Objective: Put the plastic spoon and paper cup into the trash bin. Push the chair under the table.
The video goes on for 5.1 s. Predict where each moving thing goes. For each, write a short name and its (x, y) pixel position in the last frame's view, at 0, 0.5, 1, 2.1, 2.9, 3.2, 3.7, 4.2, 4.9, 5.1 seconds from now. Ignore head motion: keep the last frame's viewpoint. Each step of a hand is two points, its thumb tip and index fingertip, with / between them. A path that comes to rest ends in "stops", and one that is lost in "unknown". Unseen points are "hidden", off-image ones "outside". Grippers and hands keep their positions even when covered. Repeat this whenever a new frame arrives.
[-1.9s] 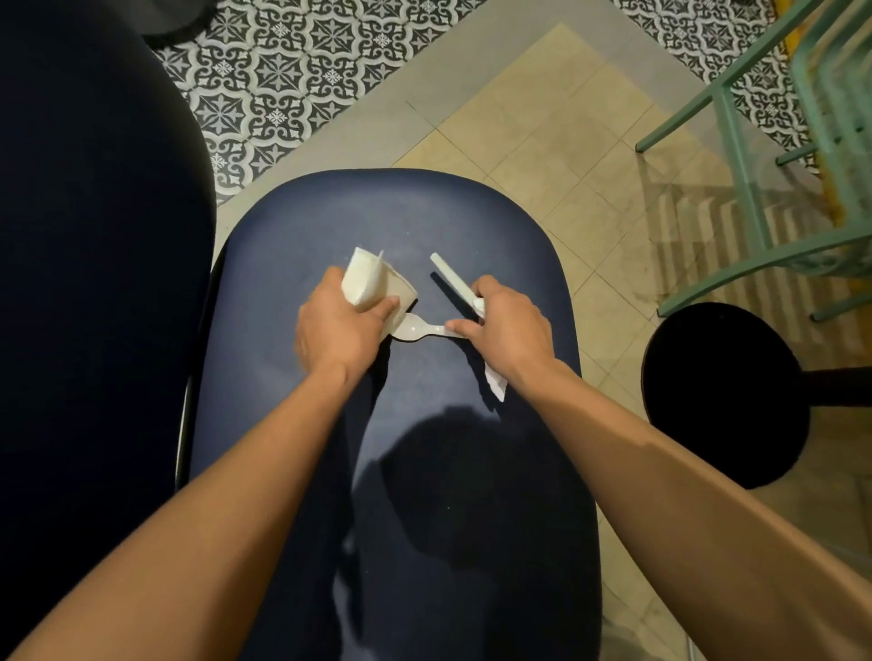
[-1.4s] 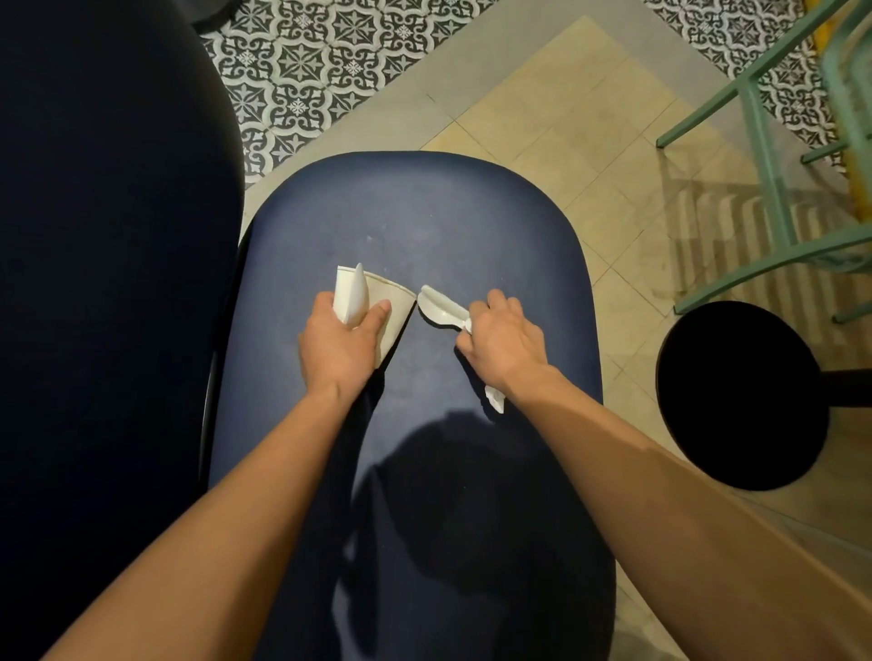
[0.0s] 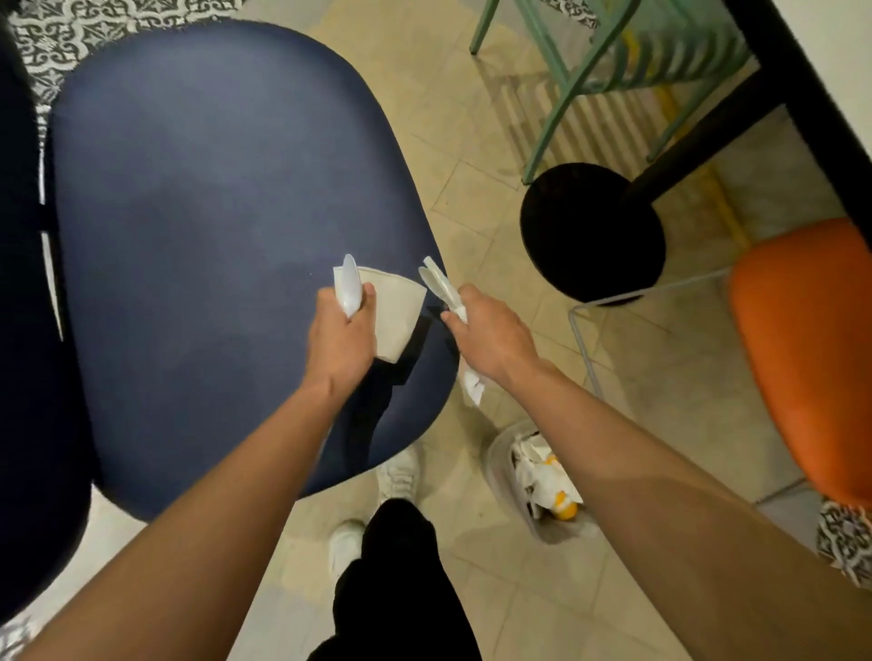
flattened paper cup with plastic spoon: (383, 309) (516, 406) (568, 475) (538, 465) (552, 486) stops
white plastic spoon: (446, 296) (580, 386) (601, 444) hidden hidden hidden hidden hidden hidden hidden
white straw with paper wrapper: (458, 308) (587, 399) (607, 452) (554, 457) (574, 461) hidden hidden hidden hidden hidden
left hand: (364, 278)/(355, 293) (503, 379)/(492, 392) (553, 456)/(545, 461) (540, 473)/(520, 465) (565, 477)/(536, 450) (603, 467)/(584, 432) (730, 424)/(707, 365) outside unknown
right hand: (445, 305)/(456, 306) (576, 394)/(582, 398) (599, 452)/(597, 444) (555, 472)/(558, 453) (586, 471)/(585, 454) (627, 462)/(626, 443) (763, 426)/(759, 400) outside unknown

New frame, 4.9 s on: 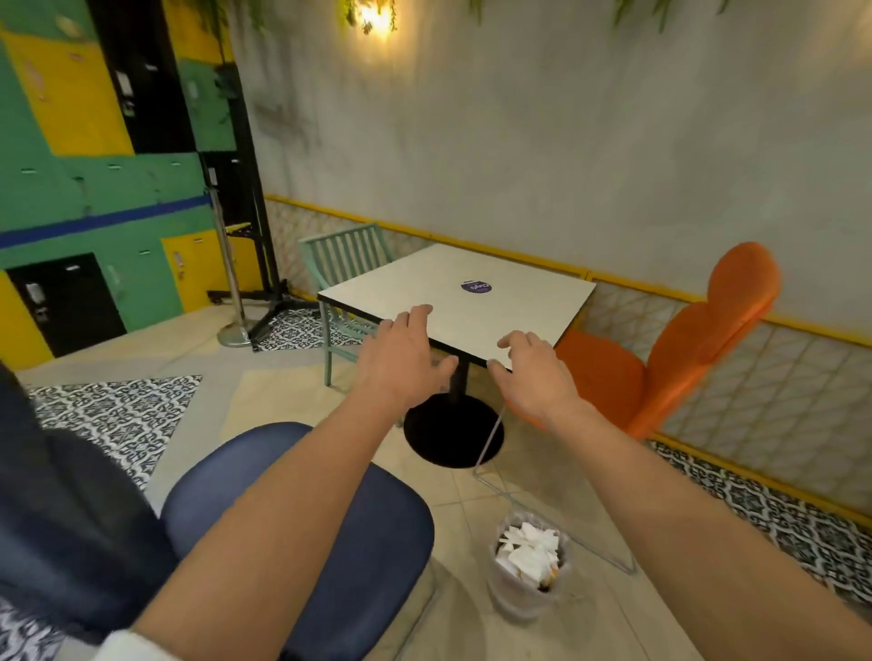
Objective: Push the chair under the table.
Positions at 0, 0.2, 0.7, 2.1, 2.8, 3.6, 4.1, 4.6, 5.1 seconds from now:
navy blue padded chair: (204, 538) (204, 538) (204, 538) (204, 538) (204, 538) (204, 538) (249, 474) (303, 438) (312, 433)
left hand: (456, 348)/(428, 298) (377, 342)/(348, 287) (228, 292)/(197, 242) (132, 312)/(151, 275) outside outside (61, 339)/(62, 358) (175, 306)/(172, 322) (194, 304)/(190, 320)
right hand: (490, 354)/(499, 338) (415, 341)/(430, 323) (270, 287)/(289, 273) (160, 306)/(193, 309) outside/(18, 372) outside/(18, 432) (99, 363)/(129, 389) (222, 324)/(236, 346) (234, 320)/(255, 342)

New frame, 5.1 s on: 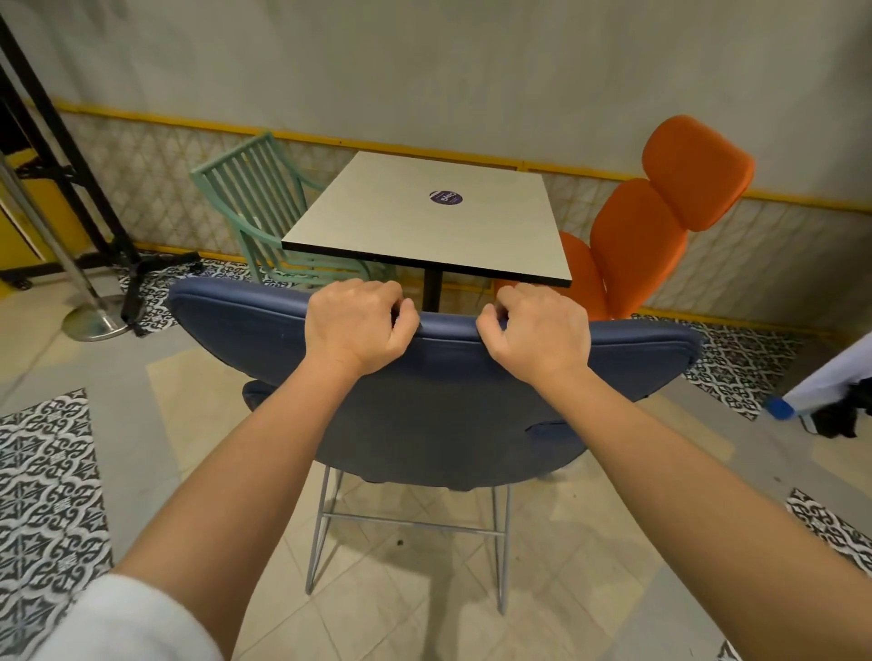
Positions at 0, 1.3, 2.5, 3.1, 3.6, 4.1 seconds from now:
navy blue padded chair: (429, 402) (426, 356) (428, 331) stops
left hand: (405, 296)/(382, 319) (354, 230)/(340, 253) (364, 200)/(356, 217) (362, 203)/(355, 217) (357, 205)/(345, 228) (361, 199)/(346, 226)
right hand: (485, 303)/(505, 322) (464, 244)/(493, 270) (477, 215)/(487, 236) (474, 218)/(487, 237) (466, 224)/(481, 241) (471, 218)/(485, 235)

